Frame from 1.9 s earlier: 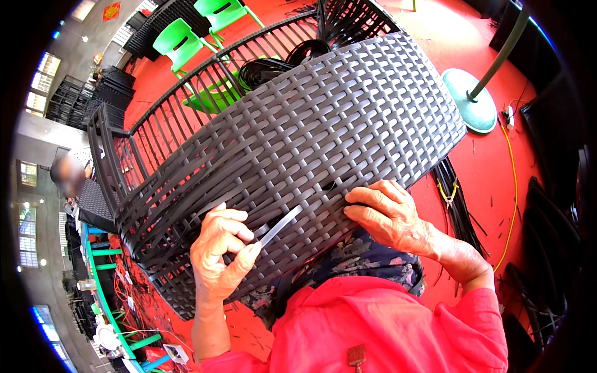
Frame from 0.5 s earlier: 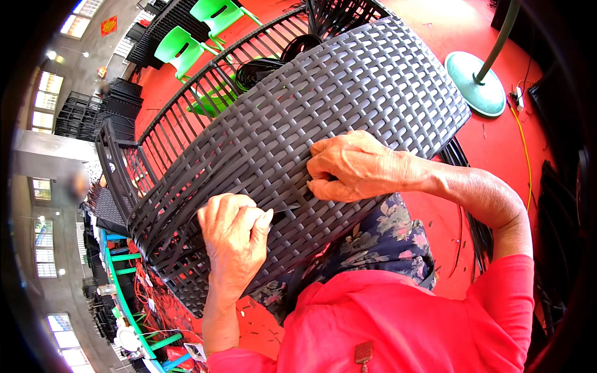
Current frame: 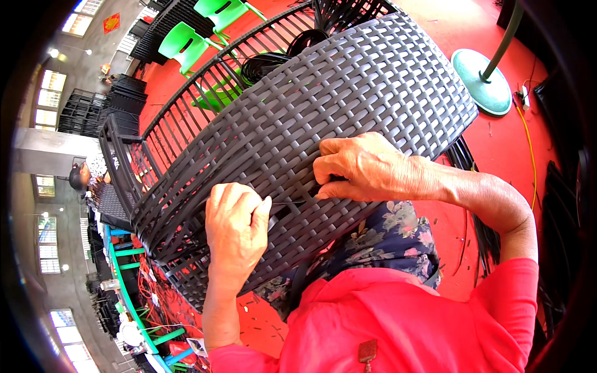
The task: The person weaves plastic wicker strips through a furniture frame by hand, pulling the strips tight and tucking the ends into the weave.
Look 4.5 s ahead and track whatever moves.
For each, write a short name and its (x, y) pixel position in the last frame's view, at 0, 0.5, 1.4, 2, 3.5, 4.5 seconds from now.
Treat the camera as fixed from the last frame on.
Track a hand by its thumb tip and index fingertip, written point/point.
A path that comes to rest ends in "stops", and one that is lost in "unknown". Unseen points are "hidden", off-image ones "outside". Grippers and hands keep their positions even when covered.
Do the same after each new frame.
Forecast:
dark plastic wicker strip: (291, 202) (309, 195) (303, 190) (300, 187) (280, 232) (210, 219)
left hand: (268, 201)/(258, 210) (294, 218)/(292, 203) (296, 194)/(291, 194) (297, 200)/(294, 197) (262, 264)/(251, 260) (212, 260)/(218, 253)
right hand: (323, 193)/(333, 179) (322, 189)/(325, 180) (322, 194)/(322, 180) (313, 181)/(320, 171) (303, 214)/(294, 202) (363, 151)/(356, 147)

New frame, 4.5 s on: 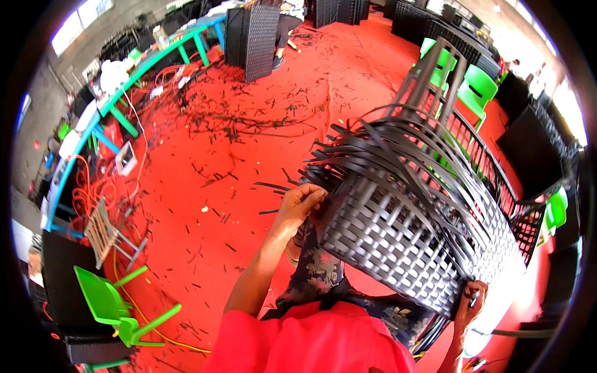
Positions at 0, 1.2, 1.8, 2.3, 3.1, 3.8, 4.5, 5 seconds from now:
dark plastic wicker strip: (373, 182) (387, 220) (348, 227) (432, 266) (440, 266) (431, 269) (429, 259) (424, 256)
left hand: (320, 192)/(325, 194) (301, 176)/(299, 179) (247, 164)/(236, 175) (399, 269)/(402, 259) (426, 262)/(437, 262) (415, 255)/(423, 253) (415, 256)/(427, 251) (417, 242)/(426, 238)
right hand: (466, 291)/(469, 287) (463, 290)/(466, 284) (455, 294)/(460, 287) (448, 293)/(455, 284) (443, 276)/(444, 276) (436, 302)/(451, 289) (434, 268)/(438, 268) (428, 276)/(436, 265)

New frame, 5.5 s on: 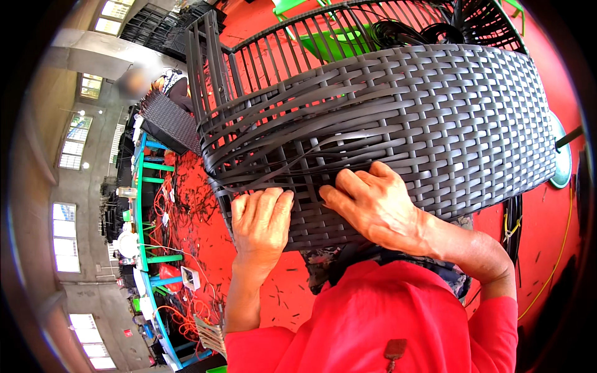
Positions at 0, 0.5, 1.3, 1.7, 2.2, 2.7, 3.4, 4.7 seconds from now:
dark plastic wicker strip: (306, 199) (305, 198) (283, 207) (268, 198) (263, 195) (254, 211) (247, 211) (237, 198)
left hand: (286, 205)/(289, 195) (290, 202)/(282, 200) (263, 216)/(257, 205) (263, 204)/(259, 199) (266, 205)/(261, 201) (241, 219)/(236, 209) (219, 198)/(215, 202) (235, 204)/(227, 201)
right hand: (340, 209)/(334, 195) (327, 193)/(338, 188) (336, 206)/(322, 195) (288, 204)/(283, 197) (276, 200)/(273, 195) (276, 204)/(276, 199) (279, 201)/(275, 196) (250, 200)/(253, 195)

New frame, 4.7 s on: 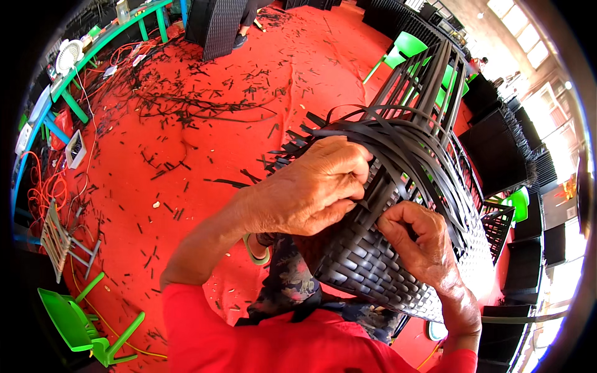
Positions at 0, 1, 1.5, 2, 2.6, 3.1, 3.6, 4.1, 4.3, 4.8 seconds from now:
dark plastic wicker strip: (366, 206) (371, 199) (372, 196) (372, 182) (377, 193) (370, 201) (348, 199) (360, 198) (354, 198) (350, 204)
left hand: (348, 205)/(357, 198) (350, 198)/(361, 192) (353, 201)/(362, 187) (354, 177)/(364, 170) (362, 190)/(368, 180) (366, 190)/(356, 188) (314, 194)/(319, 192) (337, 210)/(339, 202) (330, 199)/(327, 205) (315, 197)/(316, 197)
right hand: (382, 225)/(386, 222) (388, 220)/(390, 225) (389, 214)/(391, 216) (390, 208)/(392, 212) (389, 214)/(391, 214) (385, 211)/(393, 209) (402, 227)/(378, 195) (401, 223)/(380, 190) (401, 224)/(376, 189) (403, 225)/(372, 197)

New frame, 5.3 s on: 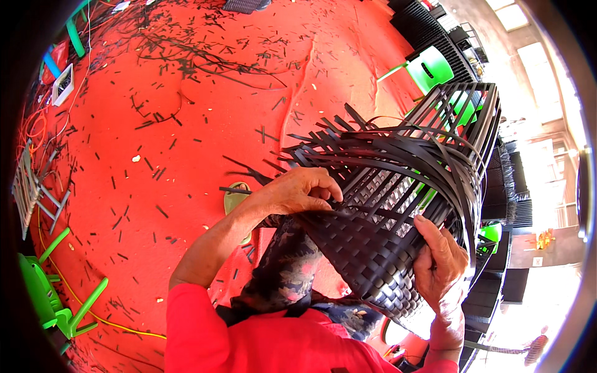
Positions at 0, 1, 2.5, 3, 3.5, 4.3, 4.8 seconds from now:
dark plastic wicker strip: hidden hidden hidden hidden hidden (420, 289) (410, 306)
left hand: (328, 211)/(338, 200) (335, 175)/(331, 171) (401, 293)/(400, 250) (411, 255)/(413, 236) (396, 278)/(408, 261) (408, 292)/(421, 290) (392, 246)/(404, 237)
right hand: (428, 247)/(418, 217) (426, 251)/(426, 217) (378, 328)/(412, 303) (380, 313)/(411, 294) (380, 315)/(410, 295) (395, 320)/(410, 313) (415, 327)/(428, 322)

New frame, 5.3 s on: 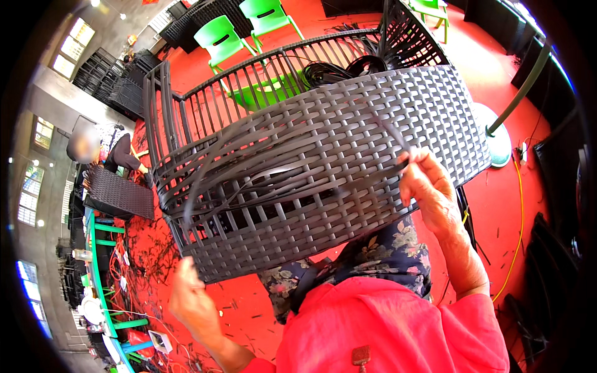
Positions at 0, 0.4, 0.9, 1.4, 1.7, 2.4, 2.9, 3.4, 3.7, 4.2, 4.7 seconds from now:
dark plastic wicker strip: (390, 132) (321, 326) (231, 271) (365, 234) (359, 246) (302, 188) (328, 194) (290, 205) (269, 225) (273, 212) (246, 220)
left hand: (196, 274)/(190, 260) (340, 260)/(340, 254) (371, 276)/(385, 262) (331, 260)/(330, 248) (349, 256)/(340, 245) (346, 233)/(349, 214) (290, 207)/(286, 195) (276, 211)/(273, 212) (261, 232)/(257, 232) (260, 218)/(258, 203) (232, 227)/(230, 230)
right hand: (415, 162)/(403, 163) (372, 308)/(351, 304) (351, 300)/(319, 286) (408, 231)/(395, 215) (378, 248)/(362, 237) (329, 206)/(331, 202) (341, 192)/(349, 191) (326, 193)/(330, 185) (284, 219)/(285, 212) (290, 208)/(300, 204) (267, 218)/(261, 208)

